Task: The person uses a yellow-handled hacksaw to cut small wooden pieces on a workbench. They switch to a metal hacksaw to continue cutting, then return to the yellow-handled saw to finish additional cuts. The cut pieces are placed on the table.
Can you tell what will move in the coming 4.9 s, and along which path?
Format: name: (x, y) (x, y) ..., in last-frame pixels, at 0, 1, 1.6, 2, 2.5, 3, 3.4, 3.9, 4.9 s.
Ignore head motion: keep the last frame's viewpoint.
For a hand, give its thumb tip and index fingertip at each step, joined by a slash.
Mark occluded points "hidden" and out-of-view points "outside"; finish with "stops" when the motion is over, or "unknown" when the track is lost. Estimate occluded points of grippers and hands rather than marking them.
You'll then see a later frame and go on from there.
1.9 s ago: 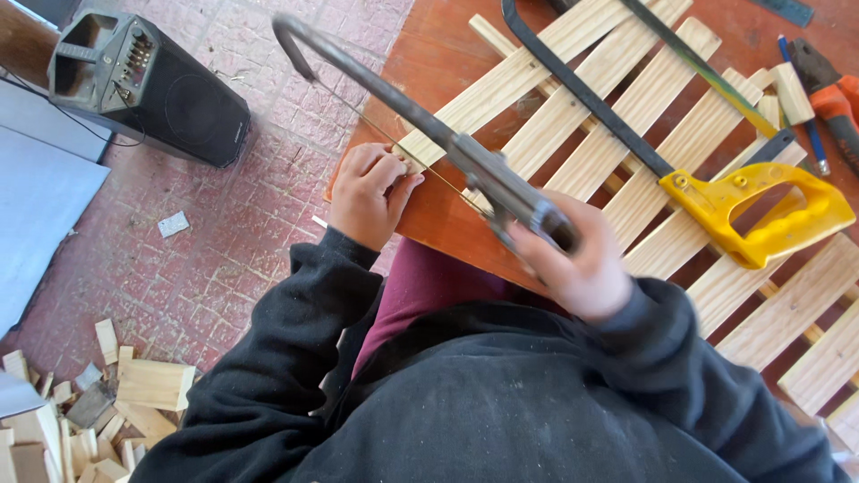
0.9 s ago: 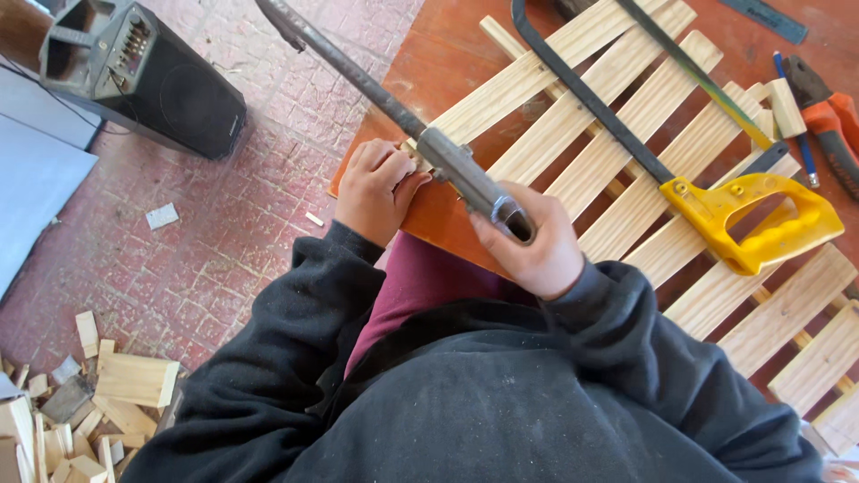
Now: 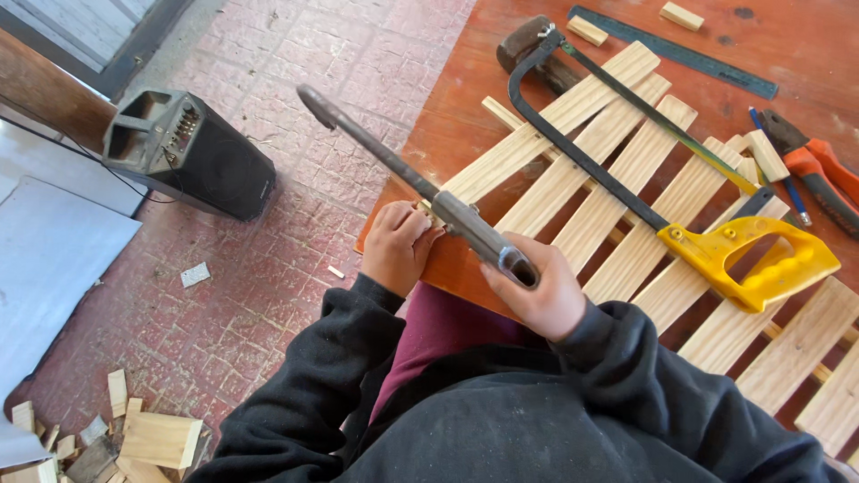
gray metal hacksaw: (423, 192) (470, 220) (493, 220) (510, 236) (503, 235) (504, 253) (510, 255) (544, 282) (518, 246)
right hand: (495, 270)/(494, 263) (531, 302)/(536, 279) (562, 310)/(560, 293) (590, 331)/(589, 310) (602, 344)/(587, 326) (610, 368)/(600, 354) (623, 378)/(618, 381) (657, 412)/(643, 410) (616, 368)/(603, 371)

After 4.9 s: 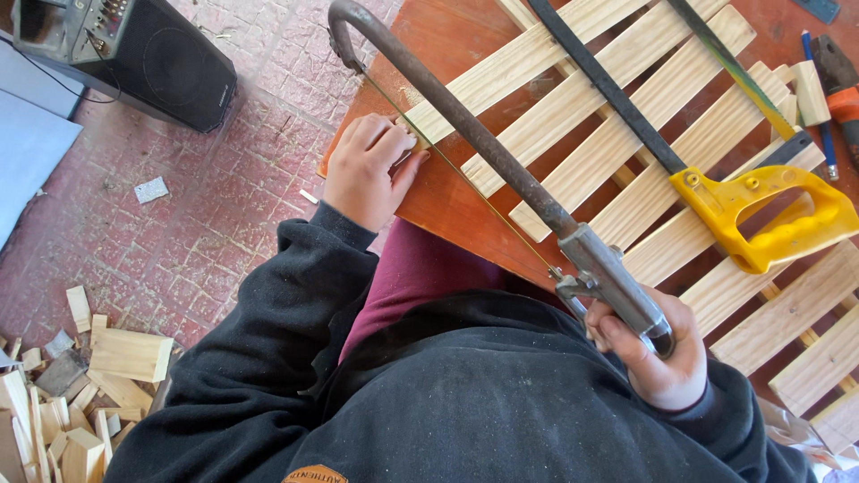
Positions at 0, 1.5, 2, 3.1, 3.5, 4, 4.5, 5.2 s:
gray metal hacksaw: (510, 177) (543, 218) (508, 180) (541, 197) (520, 188) (526, 190) (537, 197) (563, 173)
small wooden block: hidden hidden hidden hidden hidden (430, 133) (415, 144) (419, 154)
left hand: (421, 147)/(406, 150) (420, 141)/(401, 150) (422, 145)/(404, 145) (421, 140)/(401, 149) (424, 141)/(404, 141) (419, 144)/(407, 146) (398, 125)/(380, 101) (438, 164)/(402, 104)
right hand: (603, 321)/(587, 323) (633, 354)/(627, 365) (590, 323)/(587, 332) (628, 339)/(612, 345) (610, 330)/(600, 336) (611, 339)/(600, 343) (634, 355)/(635, 373) (661, 359)/(658, 347)

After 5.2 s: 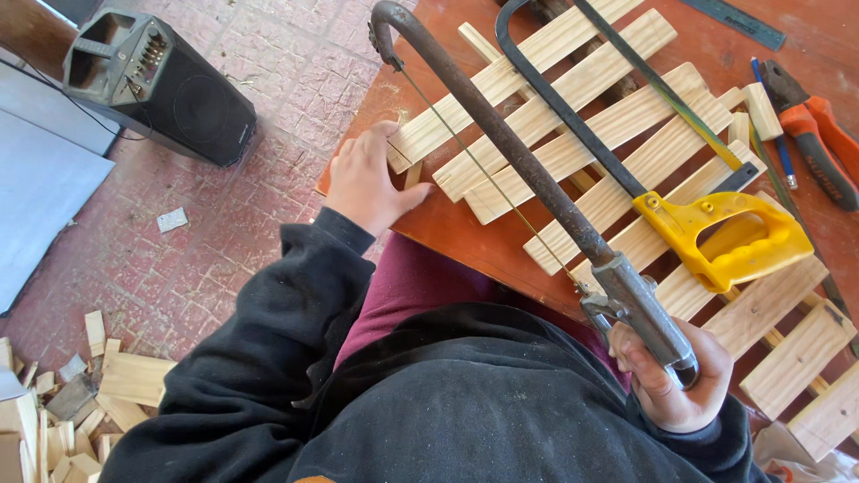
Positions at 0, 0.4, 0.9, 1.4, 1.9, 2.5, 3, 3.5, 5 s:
gray metal hacksaw: (537, 185) (531, 185) (512, 209) (504, 226) (502, 228) (481, 190) (485, 175) (465, 167) (497, 202)
small wooden block: (412, 174) (384, 180) (376, 172) (402, 170) hidden hidden hidden hidden hidden
left hand: (428, 182)/(397, 131) (400, 190)/(388, 135) (391, 181)/(383, 147) (405, 170)/(395, 166) (403, 169)/(396, 174) (413, 171)/(400, 174) (410, 169)/(396, 175) (413, 169)/(399, 173) (407, 166)/(395, 170)
right hand: (632, 354)/(632, 345) (630, 351)/(629, 336) (614, 351)/(607, 332) (615, 360)/(605, 338) (608, 352)/(597, 348) (567, 317)/(565, 332) (584, 314)/(573, 326) (575, 312)/(573, 333) (602, 345)/(593, 355)

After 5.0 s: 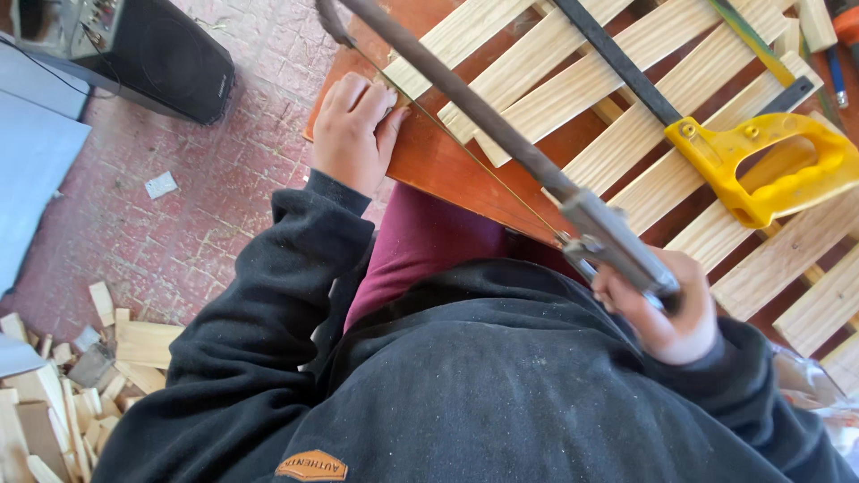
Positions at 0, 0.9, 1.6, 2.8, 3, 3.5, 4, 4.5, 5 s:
gray metal hacksaw: (507, 141) (540, 168) (537, 157) (502, 144) (550, 157) (576, 136) (648, 107) (820, 73) outside
left hand: (403, 105)/(389, 110) (402, 106)/(385, 115) (403, 104)/(388, 108) (401, 104)/(386, 111) (399, 103)/(386, 109) (398, 96)/(383, 107) (398, 105)/(375, 68) (383, 124)/(377, 84) (443, 116)/(430, 60)
right hand: (626, 292)/(614, 302) (634, 304)/(622, 310) (631, 298)/(614, 306) (607, 282)/(597, 301) (648, 303)/(633, 320) (691, 298)/(675, 297) (763, 289)/(774, 269) outside outside

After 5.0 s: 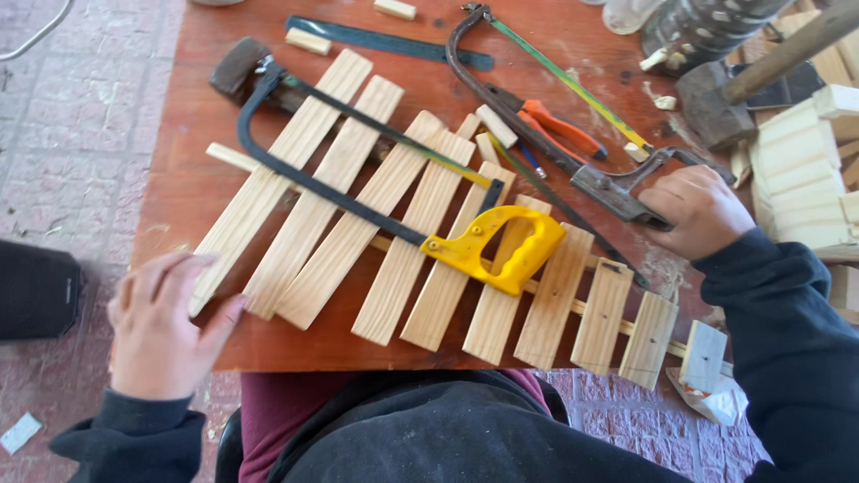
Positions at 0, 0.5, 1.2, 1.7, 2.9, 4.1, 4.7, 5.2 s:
gray metal hacksaw: (584, 127) (562, 120) stops
yellow-handled hacksaw: (409, 188) (400, 182) (312, 262) (182, 302) (180, 307) (162, 293) (188, 305) (184, 305)
slatted wooden tree-shaped panel: (413, 241) (413, 241) (413, 241) (405, 239) (373, 253) stops
small wooden block: (162, 320) (165, 315) (134, 335) hidden hidden hidden hidden hidden
left hand: (243, 298)/(211, 259) (318, 301)/(315, 280) (162, 354)/(157, 331) (201, 311)/(185, 304) (211, 301)/(196, 309) (207, 300)/(193, 310) (205, 300)/(190, 310) (200, 303)/(186, 314)
right hand: (629, 217)/(643, 206) (543, 277)/(508, 246) (440, 358)/(444, 338) (351, 362)/(355, 357) (333, 365)/(329, 363) (300, 353)/(304, 354) (315, 359)/(313, 348) (307, 357)/(307, 346)

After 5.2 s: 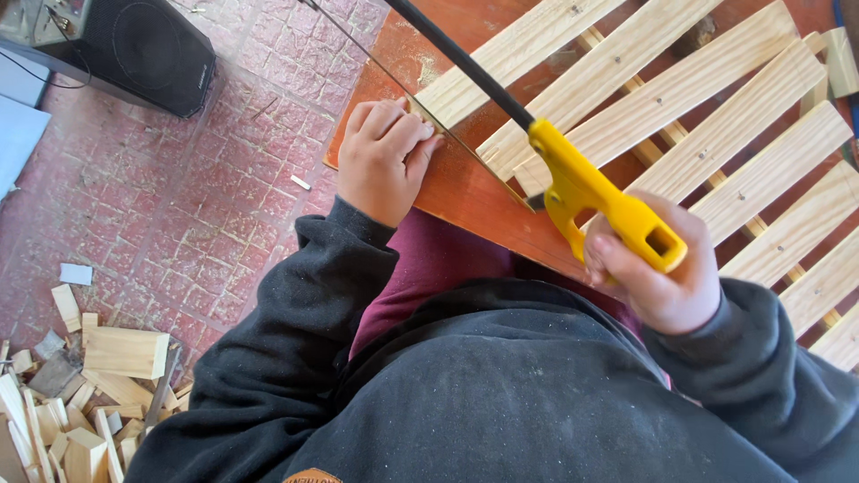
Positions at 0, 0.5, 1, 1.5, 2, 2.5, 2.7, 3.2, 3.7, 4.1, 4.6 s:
yellow-handled hacksaw: (510, 118) (502, 108) (464, 64) (426, 28) (429, 28) (439, 50) (471, 40) (608, 86) (692, 78) (706, 82) (713, 88)
slatted wooden tree-shaped panel: (703, 156) (703, 156) (703, 156) (733, 155) (742, 161) (733, 164) (735, 162) (735, 149) (713, 169) (708, 168) (709, 163)
left hand: (437, 130)/(421, 136) (441, 133)/(421, 136) (441, 132)/(423, 132) (431, 134)/(412, 129) (388, 114)/(371, 91) (413, 115)/(419, 99) (414, 103)/(419, 99) (413, 98)/(414, 111) (421, 106)/(418, 126) (421, 115)/(412, 137) (419, 110)/(412, 132)
right hand: (580, 236)/(581, 224) (570, 228)/(567, 211) (544, 201)/(545, 194) (514, 183)/(517, 163) (524, 193)/(527, 180) (543, 214)/(540, 184) (568, 216)/(566, 196) (688, 258)/(713, 249) (730, 219)/(747, 206) (734, 216)/(756, 200) (715, 243)/(760, 214)

